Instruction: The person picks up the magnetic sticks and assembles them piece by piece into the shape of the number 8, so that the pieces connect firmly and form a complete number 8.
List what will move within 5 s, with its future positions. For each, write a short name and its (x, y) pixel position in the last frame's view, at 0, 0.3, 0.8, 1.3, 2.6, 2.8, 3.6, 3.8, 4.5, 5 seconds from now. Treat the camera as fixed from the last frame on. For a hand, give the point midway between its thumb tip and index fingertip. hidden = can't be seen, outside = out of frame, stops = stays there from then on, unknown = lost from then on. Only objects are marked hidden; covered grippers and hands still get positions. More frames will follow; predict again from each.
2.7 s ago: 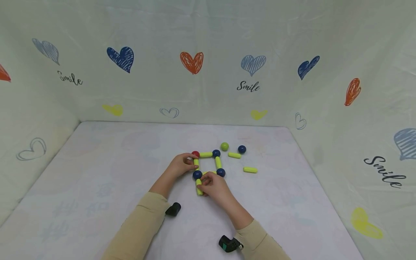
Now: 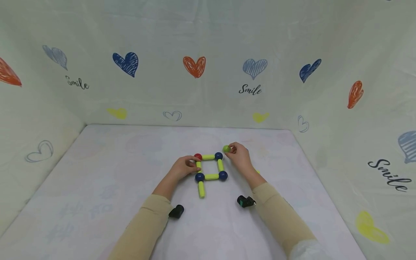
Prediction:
green magnetic ball: (227, 149) (227, 149) (227, 149) (227, 150) (230, 159) (229, 161) (223, 172) (221, 175) (216, 184) (211, 191)
right hand: (226, 151) (225, 151) (224, 150) (225, 151) (228, 161) (227, 164) (219, 175) (218, 178) (211, 187) (205, 195)

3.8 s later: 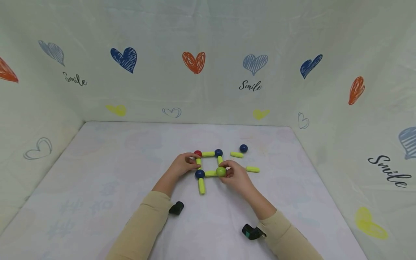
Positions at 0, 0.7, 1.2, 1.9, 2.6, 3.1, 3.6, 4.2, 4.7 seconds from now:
green magnetic ball: (221, 172) (216, 181) (211, 188) (206, 197) (205, 201) (204, 199) (203, 198) (203, 198) (201, 193)
right hand: (218, 175) (211, 184) (205, 192) (202, 201) (202, 205) (201, 204) (200, 203) (199, 203) (205, 196)

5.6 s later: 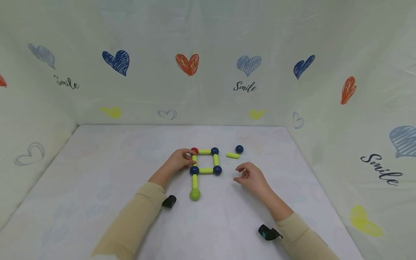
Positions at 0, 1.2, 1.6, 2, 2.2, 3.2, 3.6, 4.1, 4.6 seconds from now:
yellow-green magnetic stick: hidden (248, 169) (248, 169) (248, 170) (248, 170) (244, 170) (236, 175) (226, 184) (219, 190)
left hand: (193, 160) (192, 165) (194, 173) (194, 181) (194, 183) (197, 191) (197, 194) (197, 194) (197, 190)
right hand: (234, 177) (243, 171) (243, 171) (244, 172) (244, 172) (239, 171) (229, 177) (218, 187) (211, 194)

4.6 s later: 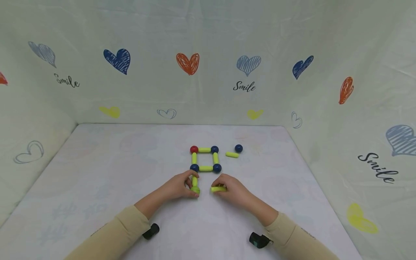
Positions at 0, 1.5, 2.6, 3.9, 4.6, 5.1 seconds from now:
yellow-green magnetic stick: (219, 188) (208, 190) stops
right hand: (211, 192) (201, 194) (211, 183) (234, 155) (236, 150) (236, 148)

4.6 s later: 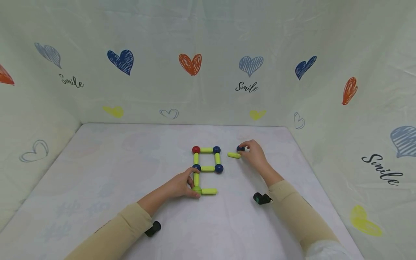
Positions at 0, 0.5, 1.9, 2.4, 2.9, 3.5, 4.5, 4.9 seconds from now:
blue magnetic ball: (240, 149) (241, 149) (239, 149) (234, 153) (230, 160) (228, 167) (224, 178) (223, 181)
right hand: (238, 151) (238, 149) (234, 150) (229, 155) (225, 161) (222, 169) (219, 181) (219, 184)

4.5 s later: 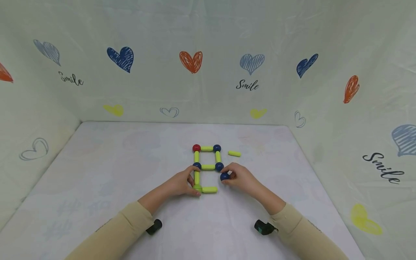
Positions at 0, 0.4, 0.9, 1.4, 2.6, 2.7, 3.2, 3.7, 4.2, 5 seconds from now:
blue magnetic ball: (225, 177) (224, 180) (225, 184) (224, 186) stops
right hand: (220, 179) (219, 182) (220, 187) (220, 189) (220, 191) (220, 191) (220, 191) (222, 187) (225, 175) (228, 162)

